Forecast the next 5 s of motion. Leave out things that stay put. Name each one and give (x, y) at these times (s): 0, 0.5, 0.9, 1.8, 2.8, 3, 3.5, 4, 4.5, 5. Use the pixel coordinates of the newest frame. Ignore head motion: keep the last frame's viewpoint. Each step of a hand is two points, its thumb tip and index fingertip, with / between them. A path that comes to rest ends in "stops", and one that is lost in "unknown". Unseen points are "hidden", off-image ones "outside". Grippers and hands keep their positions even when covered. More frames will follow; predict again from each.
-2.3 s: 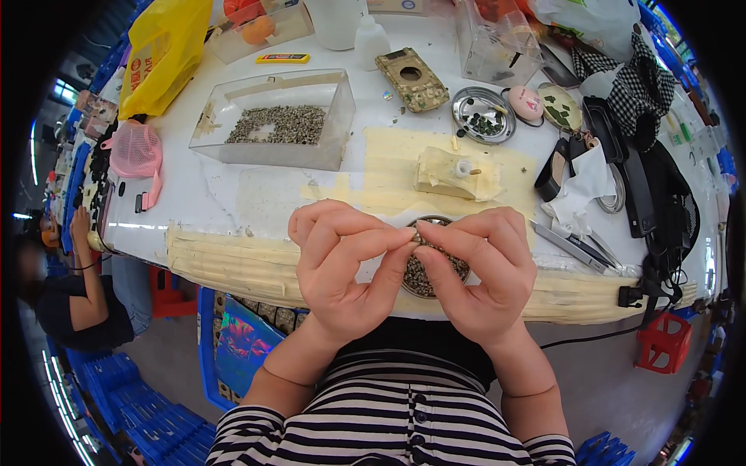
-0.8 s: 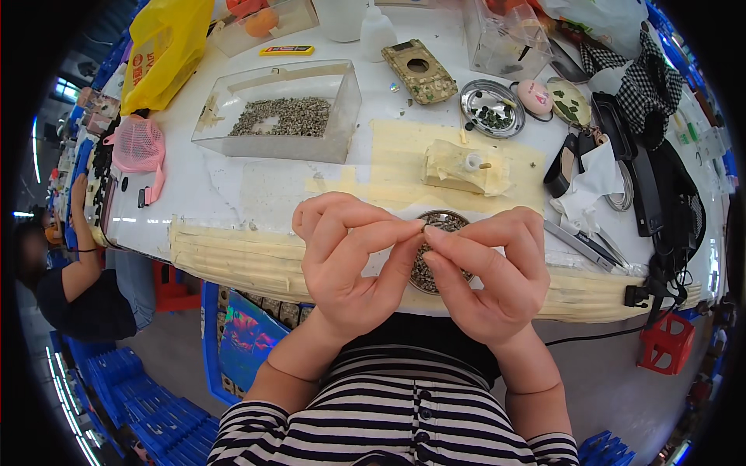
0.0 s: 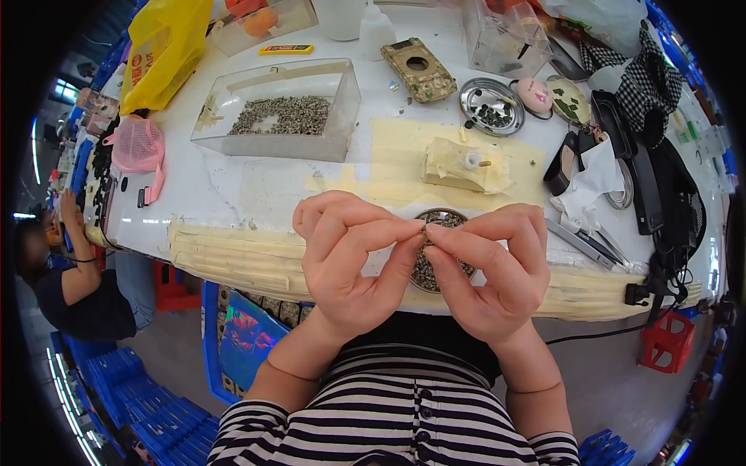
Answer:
right hand: (430, 253)/(432, 230) (429, 250)/(432, 222) (427, 252)/(437, 231) (428, 251)/(437, 237) (429, 246)/(438, 228) (426, 248)/(436, 229) (421, 259)/(433, 244) (418, 261)/(428, 245) (421, 250)/(436, 227) (421, 247)/(435, 223)

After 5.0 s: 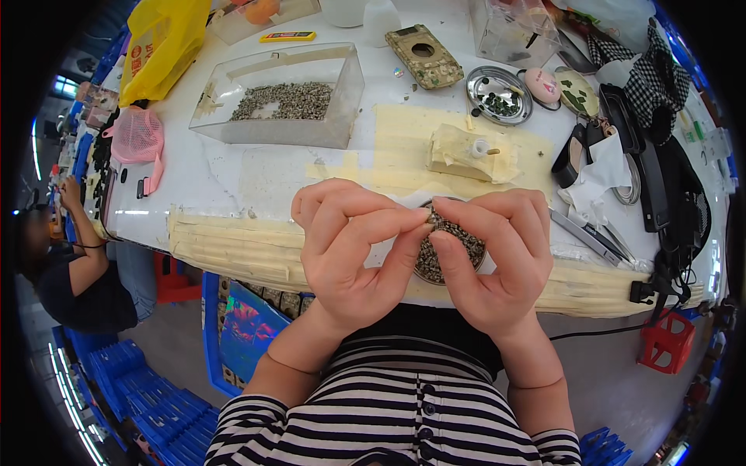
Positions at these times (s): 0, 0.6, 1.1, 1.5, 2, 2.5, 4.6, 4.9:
right hand: (426, 237)/(442, 212) (430, 242)/(438, 223) (437, 229)/(450, 217) (438, 233)/(442, 216) (435, 230)/(443, 224) (433, 235)/(440, 224) (432, 229)/(446, 213) (433, 238)/(446, 227)

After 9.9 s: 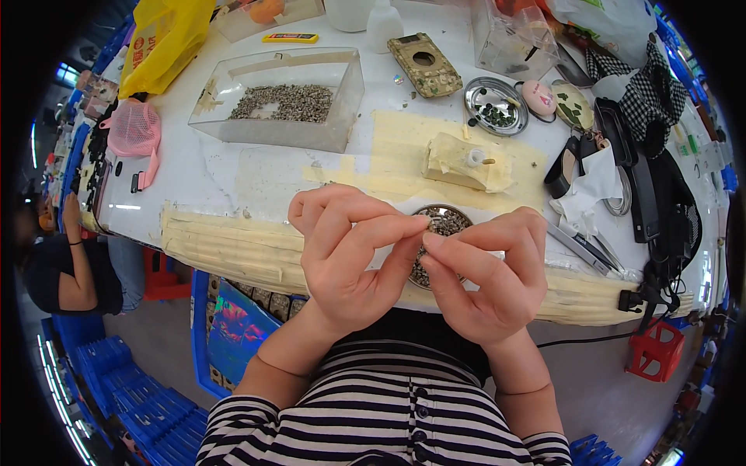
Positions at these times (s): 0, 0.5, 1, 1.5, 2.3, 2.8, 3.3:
right hand: (425, 253)/(432, 237) (423, 242)/(435, 220) (425, 245)/(442, 231) (420, 246)/(438, 221) (419, 254)/(433, 241) (427, 245)/(440, 222) (418, 251)/(434, 231)

